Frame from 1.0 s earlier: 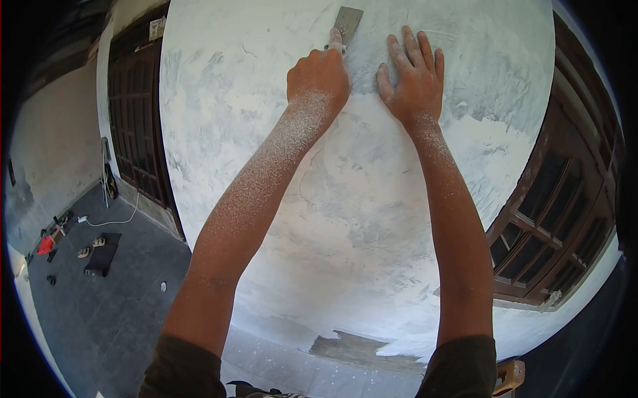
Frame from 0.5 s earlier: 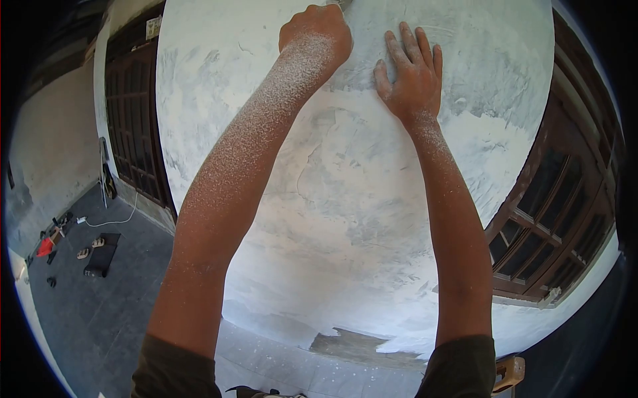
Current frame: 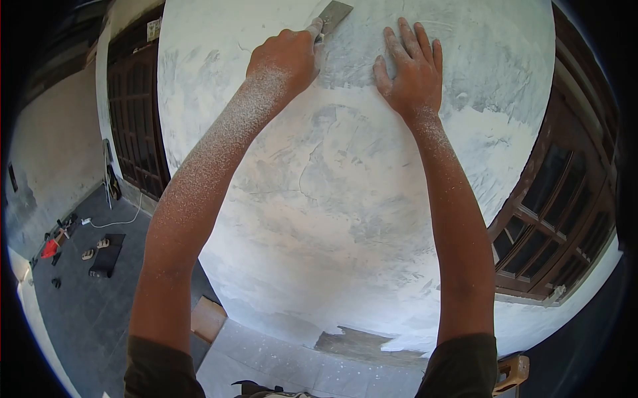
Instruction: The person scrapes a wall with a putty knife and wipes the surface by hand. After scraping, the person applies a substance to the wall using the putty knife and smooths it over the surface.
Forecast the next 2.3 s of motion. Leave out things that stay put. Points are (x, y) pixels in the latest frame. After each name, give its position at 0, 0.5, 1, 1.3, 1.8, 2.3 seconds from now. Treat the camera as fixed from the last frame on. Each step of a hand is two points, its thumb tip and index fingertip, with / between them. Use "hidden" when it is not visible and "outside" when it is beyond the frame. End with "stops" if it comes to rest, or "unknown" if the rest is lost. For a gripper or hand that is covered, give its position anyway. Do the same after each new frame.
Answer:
metal putty knife: (328, 22) (327, 9) (332, 3) (331, 9) outside (343, 4)
left hand: (312, 43)/(310, 21) (302, 35)/(298, 22) (315, 31)/(312, 13) (314, 34)/(310, 16) (319, 20)/(314, 6) (335, 20)/(325, 6)

